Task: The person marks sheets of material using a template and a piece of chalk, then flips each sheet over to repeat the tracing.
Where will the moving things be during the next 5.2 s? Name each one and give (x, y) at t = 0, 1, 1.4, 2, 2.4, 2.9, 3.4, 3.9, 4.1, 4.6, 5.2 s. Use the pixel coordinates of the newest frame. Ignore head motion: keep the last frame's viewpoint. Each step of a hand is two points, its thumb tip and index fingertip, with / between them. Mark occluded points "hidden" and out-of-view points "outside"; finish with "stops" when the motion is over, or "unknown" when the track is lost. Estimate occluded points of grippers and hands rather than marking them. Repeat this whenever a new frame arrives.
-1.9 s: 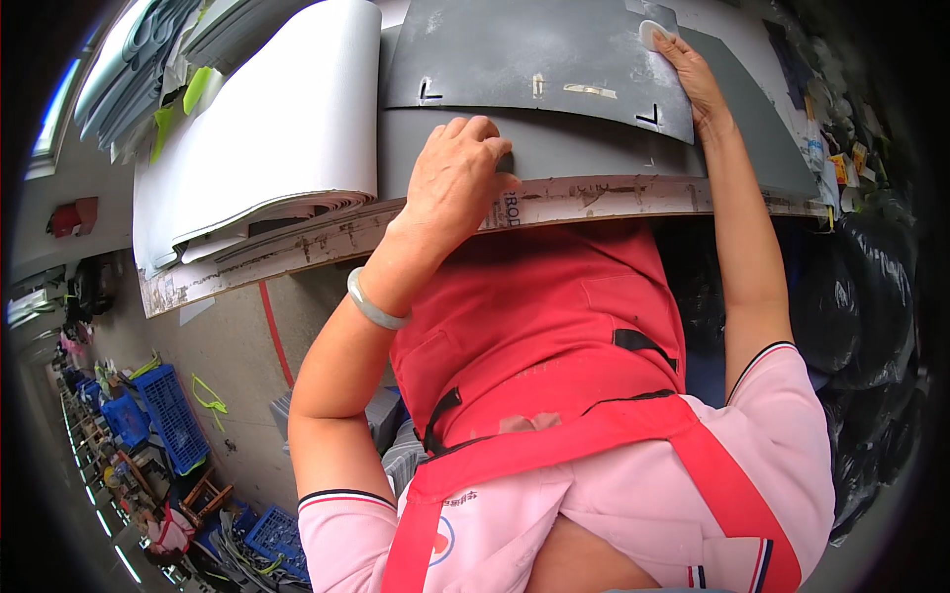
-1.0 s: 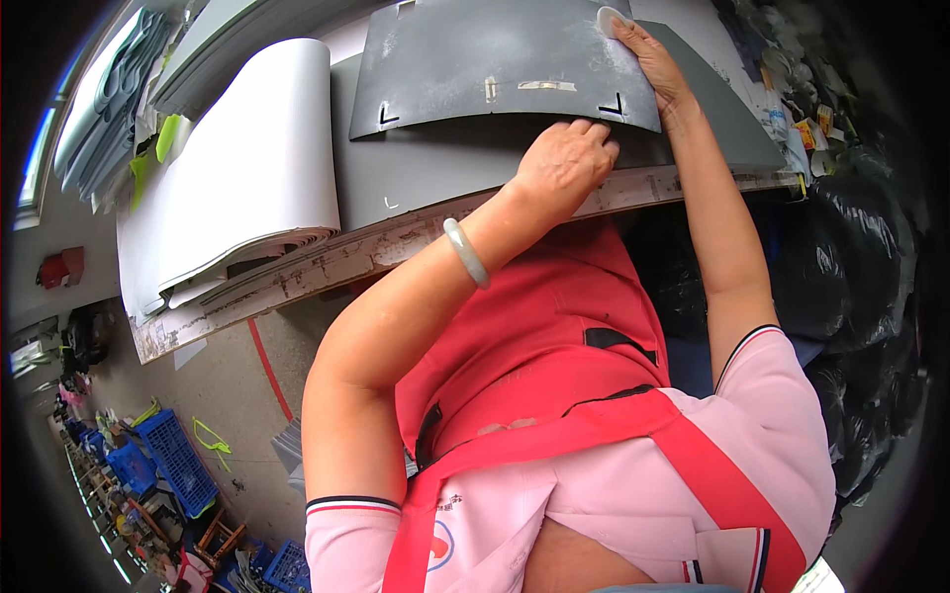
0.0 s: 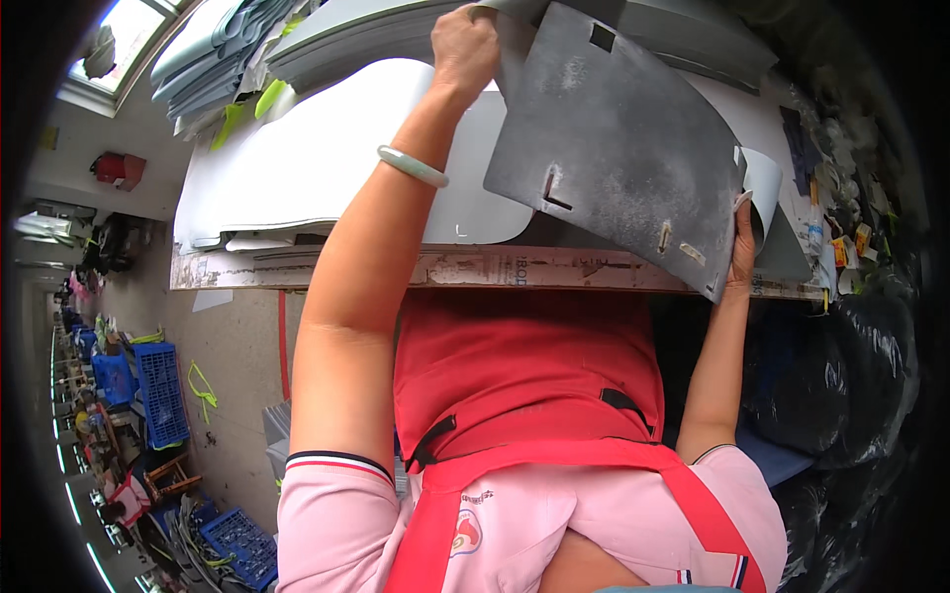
dark gray slotted template: (616, 148) (571, 172) (563, 174) (550, 178) (545, 179) (544, 181) (546, 179) (542, 178) (549, 172) (537, 180) (537, 180)
round white chalk: (742, 199) (683, 147) (678, 151) (663, 142) (659, 144) (656, 146) (653, 145) (649, 144) (662, 147) (652, 202) (657, 232)
gray sheet with white backing: (482, 163) (345, 166) stops
left hand: (458, 13)/(463, 21) (336, 174)/(339, 158) (479, 254)/(490, 236) (463, 251)/(469, 236) (456, 248)/(460, 236) (454, 248)/(455, 238) (453, 248)/(452, 237) (462, 247)/(461, 231) (556, 229)/(553, 218) (568, 202)/(573, 186) (568, 199)/(580, 174)
right hand: (740, 194)/(713, 174) (681, 146)/(678, 153) (673, 151)/(674, 155) (656, 142)/(659, 147) (653, 145)/(657, 152) (651, 145)/(655, 148) (651, 145)/(655, 148) (648, 145)/(654, 146) (657, 148)/(662, 150) (655, 204)/(648, 198) (657, 233)/(663, 230)

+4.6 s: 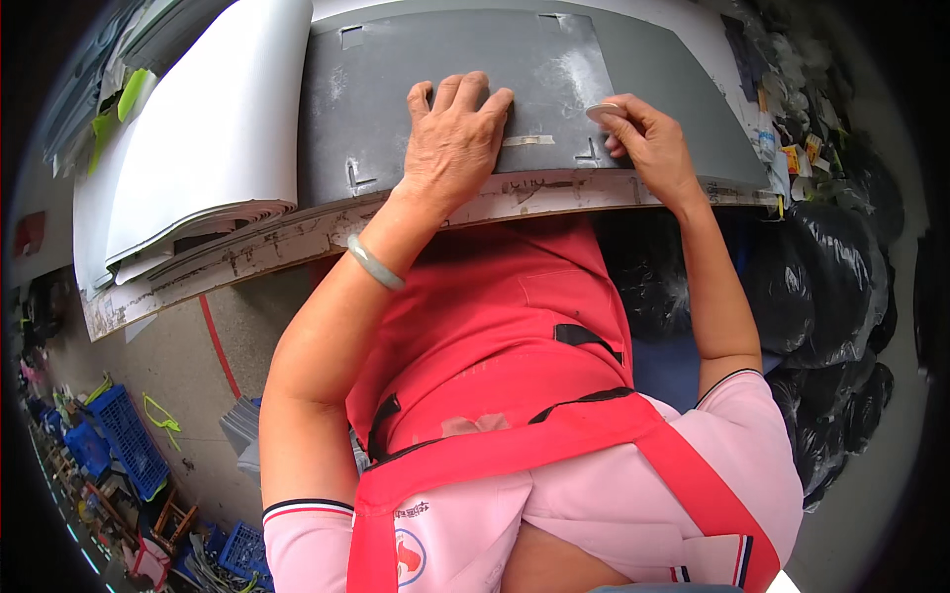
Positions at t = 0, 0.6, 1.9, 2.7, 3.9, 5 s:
round white chalk: (603, 111) (611, 146) (573, 9) (437, 9) (379, 66) (379, 160)
left hand: (499, 116)/(505, 97) (499, 112)/(512, 83) (505, 123)/(515, 94) (511, 123)/(514, 95) (523, 117)/(515, 95) (524, 117)/(520, 81)
right hand: (607, 114)/(597, 107) (611, 146)/(617, 143) (567, 8)/(575, 9) (435, 10)/(440, 11) (368, 58)/(376, 55) (391, 159)/(393, 143)

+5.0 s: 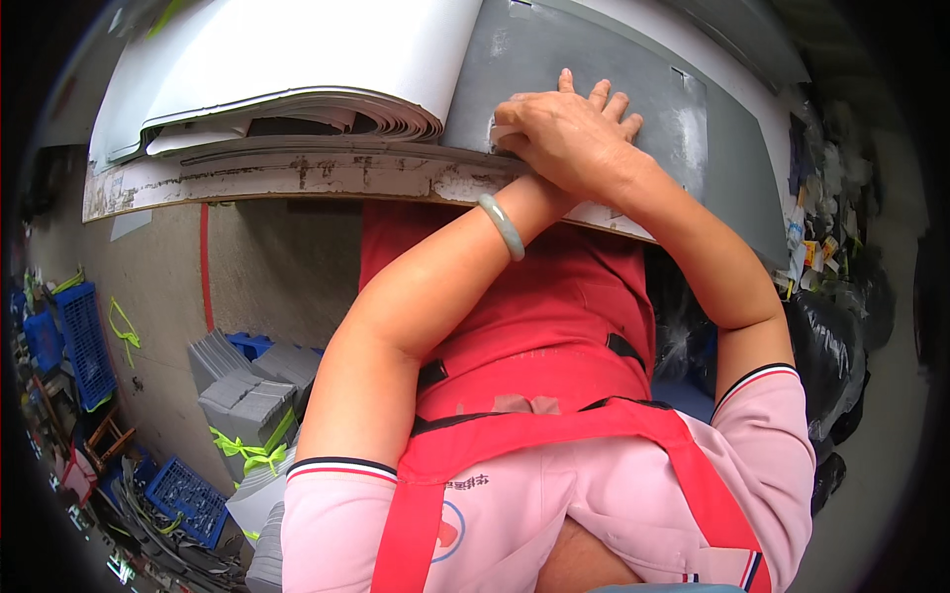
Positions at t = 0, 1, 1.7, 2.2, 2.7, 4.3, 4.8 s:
dark gray slotted template: (582, 96) (584, 94) (610, 60) (647, 56) (736, 81) (592, 104) (588, 111)
round white chalk: (500, 132) (708, 121) (716, 103) (756, 116) (833, 198) (693, 111) (690, 115)
gray sheet with white backing: (739, 170) (739, 170) (597, 149) (548, 129) (488, 17) (347, 23) (347, 23)
left hand: (629, 146)/(635, 115) (641, 173)/(666, 159) (559, 168)/(567, 159) (690, 198)/(696, 194) outside (500, 162)/(501, 140) (500, 160)/(508, 146)
right hand: (514, 135)/(519, 122) (708, 118)/(699, 117) (720, 108)/(707, 99) (762, 122)/(746, 106) (837, 205)/(822, 175) (692, 113)/(689, 117) (691, 119)/(686, 119)

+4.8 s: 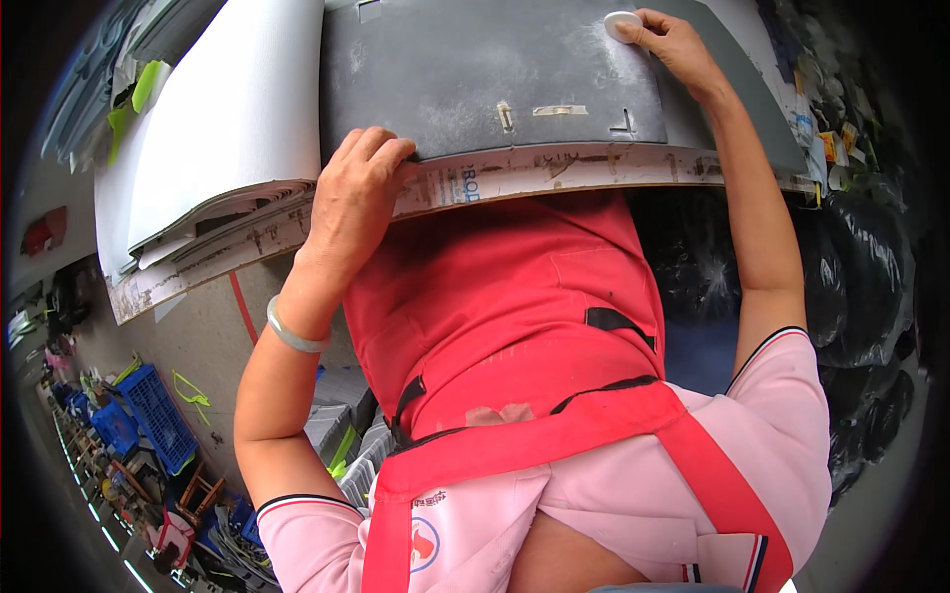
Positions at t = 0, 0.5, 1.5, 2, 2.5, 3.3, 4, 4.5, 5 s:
round white chalk: (620, 25) (615, 24) (659, 27) (629, 121) (644, 118) outside outside outside outside
left hand: (406, 165)/(406, 150) (401, 166)/(401, 152) (547, 85)/(544, 74) (540, 80)/(546, 53) (537, 78)/(547, 51) (539, 87)/(547, 59) (543, 86)/(548, 59) (555, 90)/(551, 60) (553, 90)/(548, 60)
right hand: (621, 29)/(620, 31) (612, 29)/(613, 32) (649, 28)/(644, 27) (635, 126)/(632, 121) (641, 114)/(643, 106) outside outside outside outside

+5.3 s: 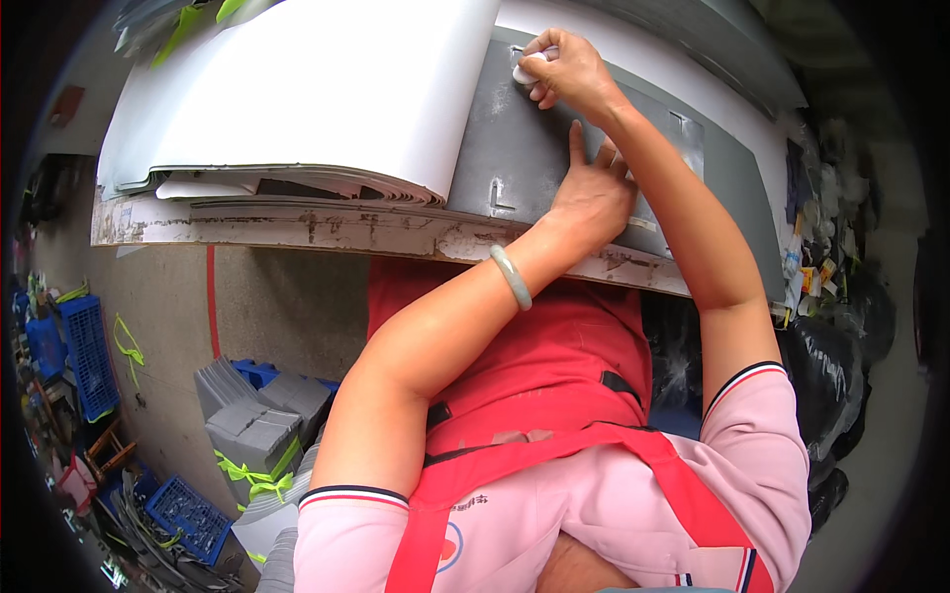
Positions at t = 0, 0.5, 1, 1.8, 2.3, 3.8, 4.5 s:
dark gray slotted template: (579, 145) (579, 145) (579, 145) (589, 121) (649, 74) (618, 111) (612, 109)
round white chalk: (528, 68) (501, 190) (501, 192) (690, 149) (735, 144) (734, 154) (731, 152)
gray sheet with white backing: (735, 185) (735, 185) (735, 185) (735, 185) (567, 119) (606, 205) (616, 209)
left hand: (631, 190)/(640, 159) (634, 197)/(641, 158) (634, 189)/(638, 164) (630, 180)/(631, 168) (615, 216)/(610, 209) (588, 221)/(596, 214) (587, 227)/(591, 216)
right hand: (520, 62)/(526, 62) (500, 179)/(504, 176) (506, 189)/(510, 177) (700, 145)/(690, 140) (745, 148)/(718, 136) (739, 159)/(715, 142) (734, 156)/(718, 138)

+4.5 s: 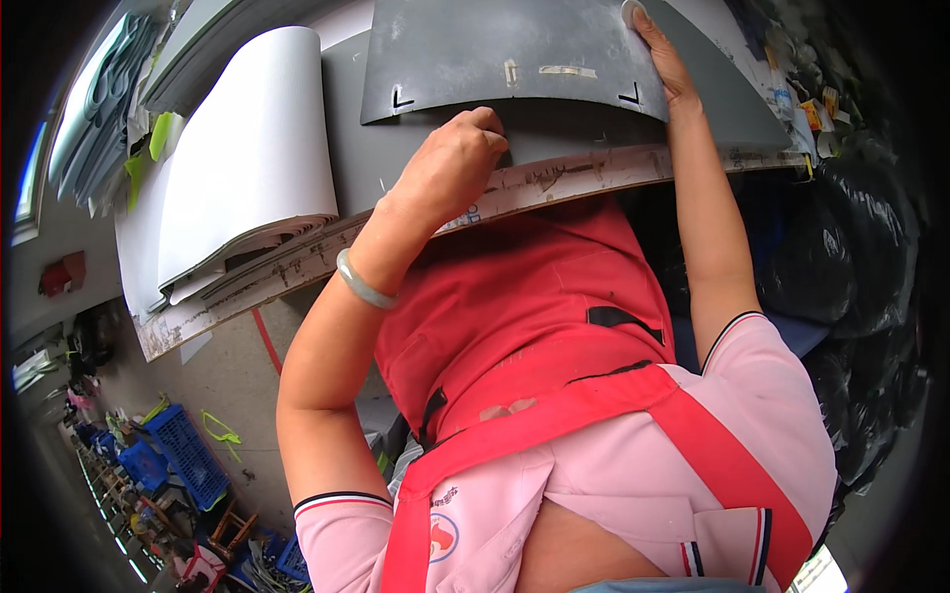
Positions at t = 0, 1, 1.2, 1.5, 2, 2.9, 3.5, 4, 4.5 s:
dark gray slotted template: (508, 42) (517, 38) (548, 14) (510, 43) (580, 40) (498, 85) (481, 98) stops
round white chalk: (632, 13) (638, 15) (683, 18) (714, 50) (718, 79) (605, 36) (590, 38) (584, 40) (577, 40)
gray sheet with white backing: (549, 130) (458, 141) (477, 123) (769, 92) (410, 85) (260, 150) stops
left hand: (500, 164)/(501, 151) (536, 151)/(559, 135) (632, 133)/(647, 121) (638, 97)/(648, 72) outside (242, 143)/(209, 122) (422, 193)/(409, 171) (414, 194)/(402, 178) (412, 194)/(397, 186)
right hand: (636, 16)/(614, 8) (640, 13)/(615, 8) (692, 22)/(653, 12) (720, 53)/(686, 32) (717, 74)/(687, 59) (606, 35)/(603, 42) (586, 40)/(594, 47) (584, 43)/(592, 47) (577, 42)/(591, 47)

